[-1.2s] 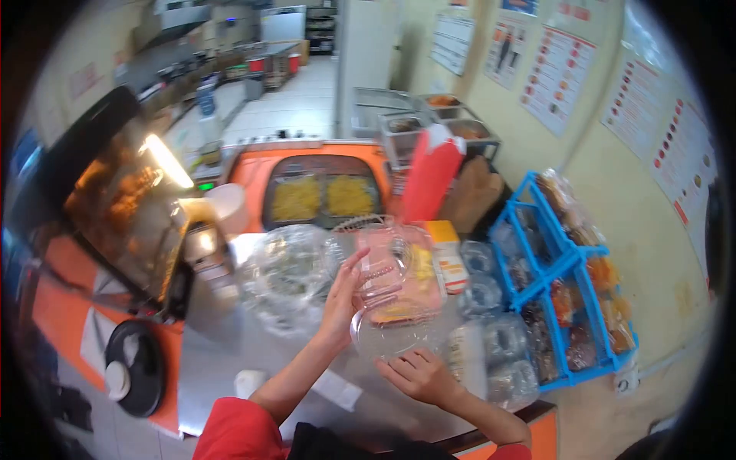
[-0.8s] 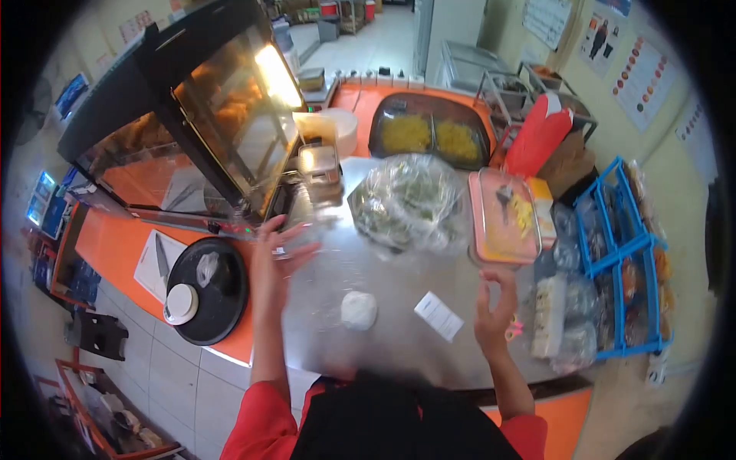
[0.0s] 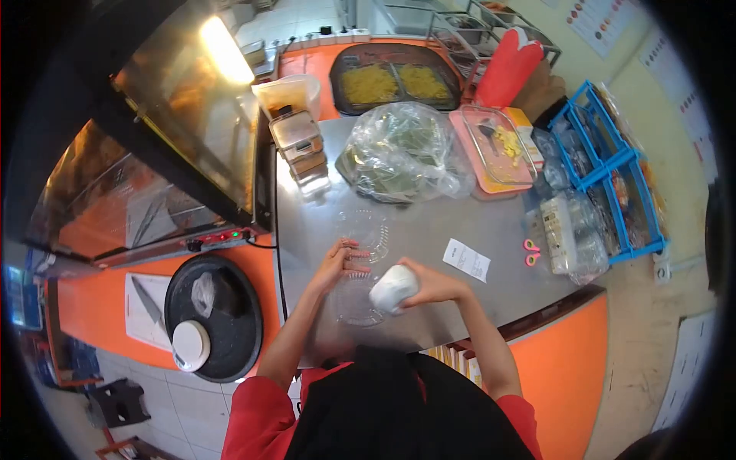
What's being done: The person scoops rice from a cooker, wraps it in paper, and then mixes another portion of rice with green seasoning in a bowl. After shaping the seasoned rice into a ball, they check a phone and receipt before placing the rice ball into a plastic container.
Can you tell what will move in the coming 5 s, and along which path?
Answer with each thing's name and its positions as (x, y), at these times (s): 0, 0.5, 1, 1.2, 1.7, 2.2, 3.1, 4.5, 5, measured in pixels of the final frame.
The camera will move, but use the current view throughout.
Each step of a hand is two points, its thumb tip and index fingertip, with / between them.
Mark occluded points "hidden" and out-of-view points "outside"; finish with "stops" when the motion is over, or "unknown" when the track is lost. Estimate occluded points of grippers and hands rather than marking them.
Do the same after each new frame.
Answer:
clear plastic clamshell container: (360, 267) (366, 293) (376, 287) (414, 272) (405, 265) (402, 263) (394, 256) stops
white paper-wrapped rice ball: (393, 289) (389, 255) (392, 274) (410, 273) (406, 262) (402, 262) (392, 255) stops
white printed label sheet: (466, 260) (466, 260) (466, 260) (466, 260) (466, 260) (466, 260) (463, 269) (387, 301) (333, 300)
small white order sticker: hidden hidden hidden hidden hidden hidden hidden (397, 302) (393, 253)
left hand: (348, 246)/(357, 243) (380, 258)/(383, 254) (337, 286)/(337, 263) (420, 271)/(397, 240) (388, 271)/(369, 259) (386, 281)/(380, 276) (421, 291)/(423, 267) (380, 282)/(377, 285) (317, 274)/(314, 277)
right hand: (402, 304)/(396, 269) (396, 266)/(393, 236) (401, 271)/(410, 250) (436, 242)/(434, 233) (423, 274)/(423, 288) (422, 276)/(419, 276) (467, 269)/(470, 257) (408, 307)/(410, 303) (403, 253)/(413, 250)

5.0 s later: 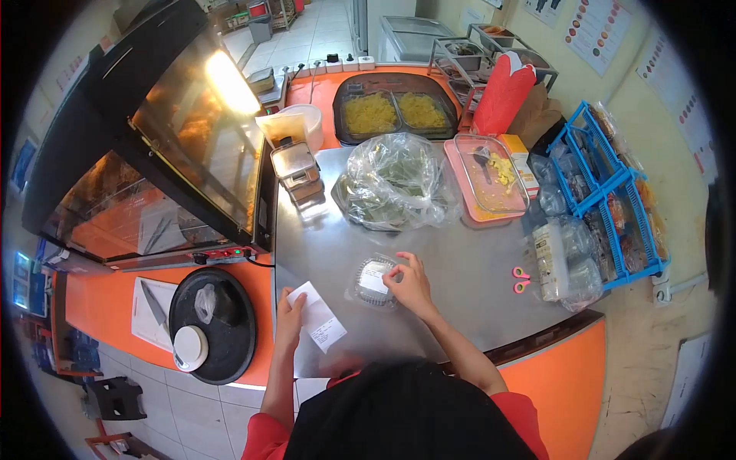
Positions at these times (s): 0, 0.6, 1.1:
white printed label sheet: (316, 316) (327, 309) (385, 334)
left hand: (303, 292)/(301, 295) (319, 281)/(315, 285) (385, 340)/(394, 318)
right hand: (384, 278)/(394, 276) (361, 309)/(361, 299) (399, 363)/(403, 357)

